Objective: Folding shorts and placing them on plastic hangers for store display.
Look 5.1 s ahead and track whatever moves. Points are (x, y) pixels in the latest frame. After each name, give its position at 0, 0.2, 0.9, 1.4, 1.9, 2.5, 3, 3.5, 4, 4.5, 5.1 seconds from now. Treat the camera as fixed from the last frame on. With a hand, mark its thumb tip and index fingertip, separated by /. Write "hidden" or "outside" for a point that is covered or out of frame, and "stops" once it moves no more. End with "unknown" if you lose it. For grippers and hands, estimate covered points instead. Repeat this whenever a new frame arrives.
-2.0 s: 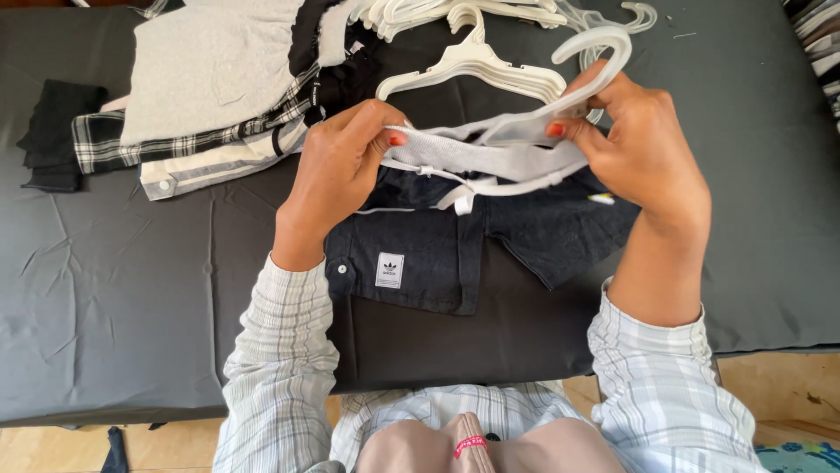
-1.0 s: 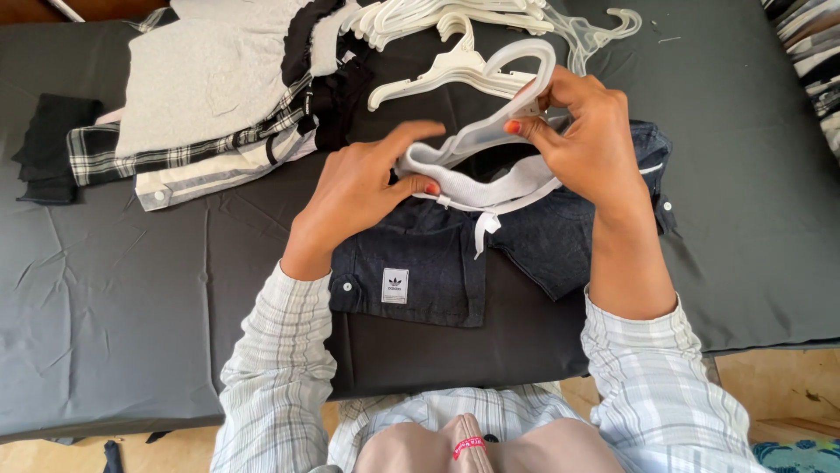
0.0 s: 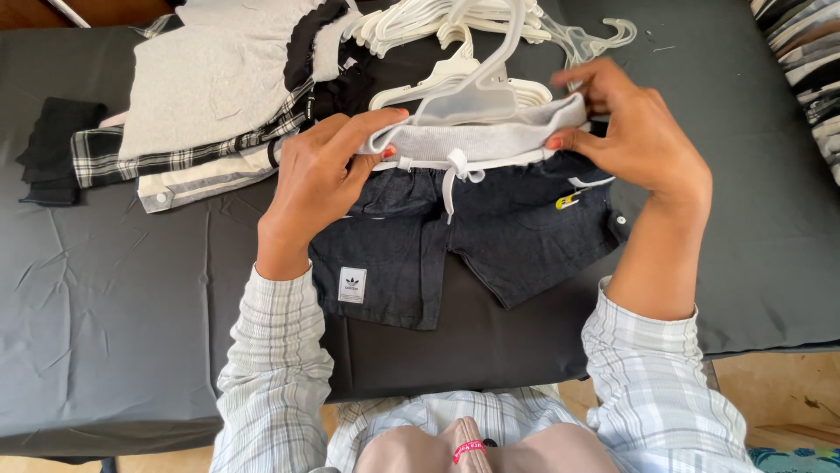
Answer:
navy shorts with light waistband: (453, 217) (453, 216) (460, 209) (455, 211) (468, 184) (468, 182) (482, 158) (502, 130) (483, 158) (482, 173) (500, 168)
clear plastic hanger: (472, 100) (469, 99) (463, 96) (461, 99) (493, 68) (476, 62) (524, 25) (592, 6) (505, 46) (543, 98) (549, 84)
left hand: (362, 142)/(398, 115) (363, 134)/(389, 102) (374, 118)/(374, 115) (364, 111)/(364, 111) (383, 132)/(357, 124) (356, 136)/(333, 113) (314, 94)/(309, 92) (323, 105)/(293, 72) (352, 125)/(333, 125) (383, 140)/(356, 135) (483, 163)/(495, 144)
right hand: (549, 140)/(559, 94) (549, 146)/(552, 125) (566, 101)/(579, 101) (538, 152)/(541, 107) (578, 106)/(622, 56) (608, 101)/(612, 77) (623, 112)/(651, 84) (679, 59)/(728, 51) (607, 98)/(649, 75) (550, 128)/(578, 76) (567, 95)/(584, 119)

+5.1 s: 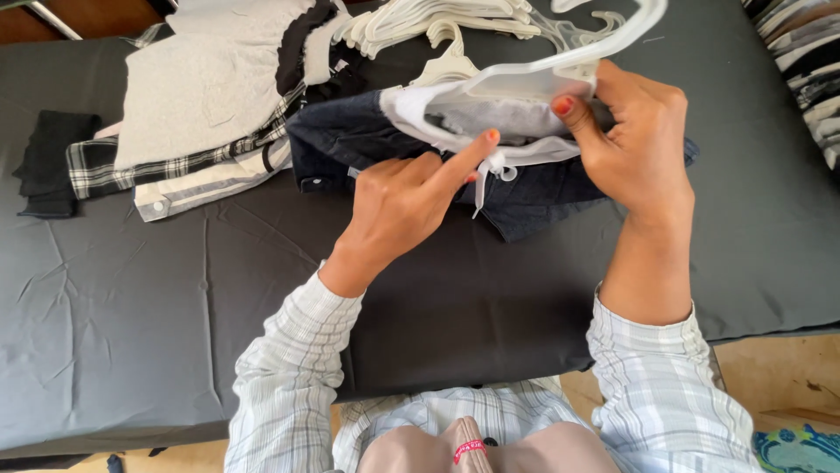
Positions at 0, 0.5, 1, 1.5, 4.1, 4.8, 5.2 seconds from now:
navy shorts with light waistband: (492, 164) (491, 106) (531, 123) (503, 127) outside outside outside
clear plastic hanger: (538, 79) (547, 39) outside outside hidden outside outside
left hand: (474, 160)/(486, 140) (493, 80)/(510, 15) (450, 70)/outside (419, 29)/(386, 14) (699, 184)/(722, 191) (697, 246)/(714, 255) (691, 251)/(707, 261)

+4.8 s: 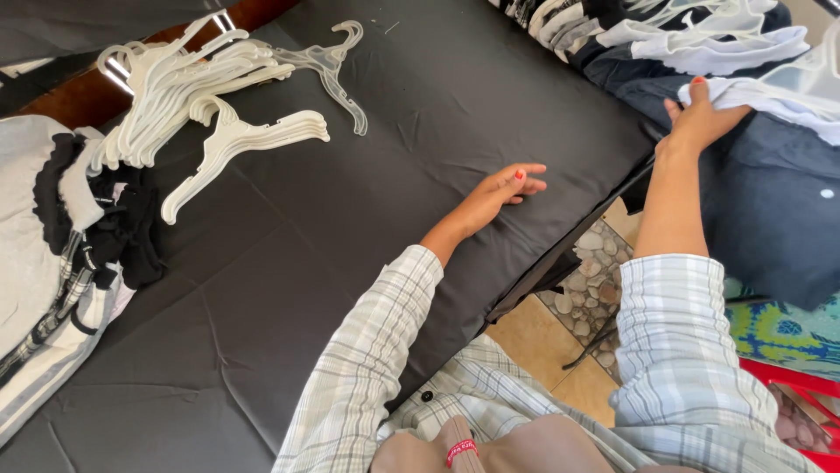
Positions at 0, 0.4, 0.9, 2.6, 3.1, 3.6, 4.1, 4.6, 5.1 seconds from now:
navy shorts with light waistband: (761, 177) (738, 111) (726, 108) (657, 79) (657, 79) (657, 79) hidden hidden hidden
clear plastic hanger: (807, 76) (771, 52) (737, 28) hidden hidden hidden hidden hidden hidden
light gray shorts with black waistband: (26, 230) (26, 230) (26, 230) (26, 230) (26, 230) (26, 230) (26, 230) (26, 230) outside
left hand: (524, 172)/(545, 169) (524, 178)/(544, 176) (528, 184)/(543, 179) (491, 171)/(505, 169) (483, 171)/(495, 167) (454, 177)/(466, 172) (313, 212)/(319, 202) (85, 253)/(76, 233) (48, 238)/(57, 244)
right hand: (697, 86)/(749, 83) (668, 66)/(700, 68) (664, 162)/(652, 70) outside unknown

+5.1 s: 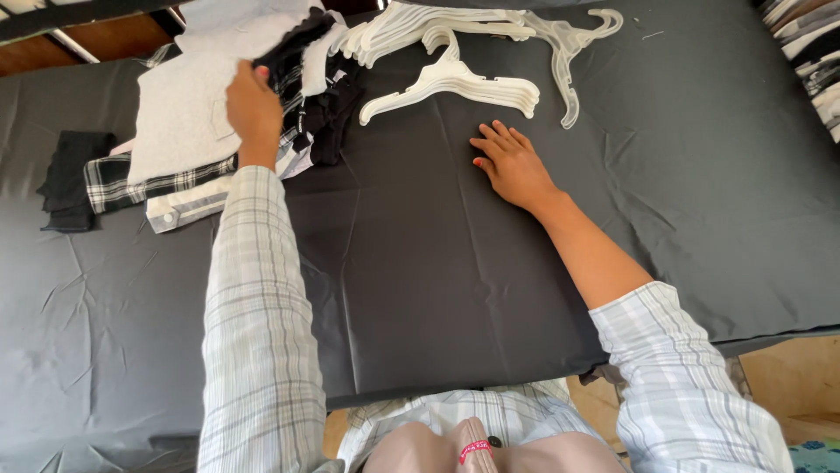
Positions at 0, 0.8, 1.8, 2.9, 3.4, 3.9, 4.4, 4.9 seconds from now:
light gray shorts with black waistband: (217, 81) (366, 183) (479, 231) stops
left hand: (259, 73)/(262, 82) (204, 85)/(251, 68) (411, 155)/(406, 99) (471, 300)/(478, 249) (394, 286)/(397, 244) (465, 311)/(476, 266) (390, 238)/(388, 207) (467, 212)/(465, 168)
right hand: (479, 161)/(472, 141) (450, 109)/(480, 52) (546, 158)/(577, 103) (493, 280)/(492, 223) (597, 248)/(599, 205) (506, 290)/(495, 240) (589, 206)/(602, 169) (502, 196)/(493, 160)

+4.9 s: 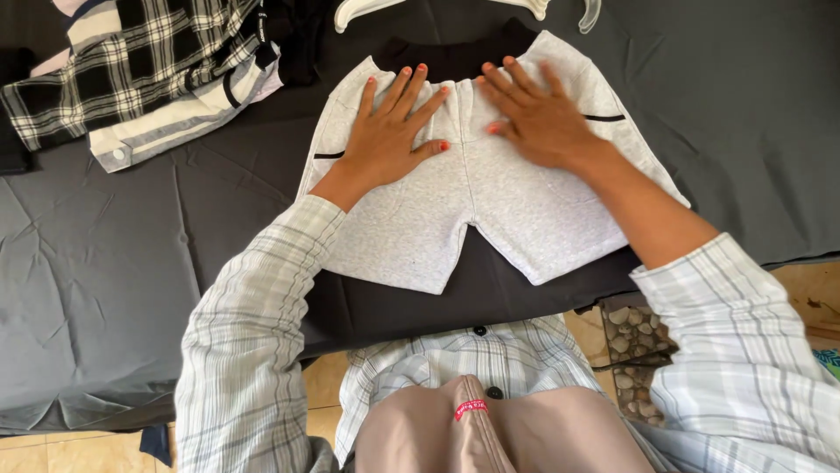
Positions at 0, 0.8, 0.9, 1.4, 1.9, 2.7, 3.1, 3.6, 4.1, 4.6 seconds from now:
light gray shorts with black waistband: (467, 160) (466, 164) (478, 160) (453, 183) (430, 178) (430, 178) (430, 178) (430, 178) (430, 178) (426, 190)
left hand: (448, 145)/(445, 89) (372, 169)/(375, 117) (381, 168)/(382, 116) (359, 128)/(378, 113) (370, 150)/(387, 128) (365, 140)/(380, 118) (436, 141)/(439, 91) (439, 204)/(434, 154) (429, 209)/(430, 163) (523, 117)/(484, 135)
right hand: (489, 125)/(479, 78) (625, 135)/(647, 126) (645, 115)/(670, 101) (489, 154)/(467, 111) (420, 155)/(423, 98) (414, 334)/(378, 312) (441, 143)/(454, 88) (441, 227)/(443, 165) (500, 189)/(530, 136) (468, 224)/(482, 169)

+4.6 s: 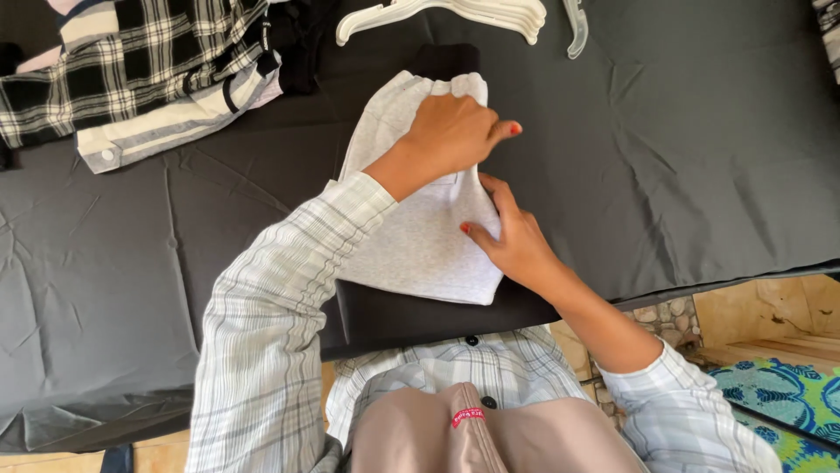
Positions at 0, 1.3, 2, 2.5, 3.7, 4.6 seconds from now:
light gray shorts with black waistband: (427, 191) (469, 147) (469, 147) (469, 147) (452, 154) (454, 160)
left hand: (520, 126)/(481, 141) (450, 124)/(443, 78) (457, 231)/(450, 174) (437, 236)/(438, 183) (403, 144)/(413, 115) (428, 160)/(418, 98)
right hand: (465, 227)/(479, 174) (455, 104)/(454, 62) (458, 207)/(448, 159) (532, 162)/(551, 118) (468, 151)/(469, 116) (465, 146)/(469, 92)

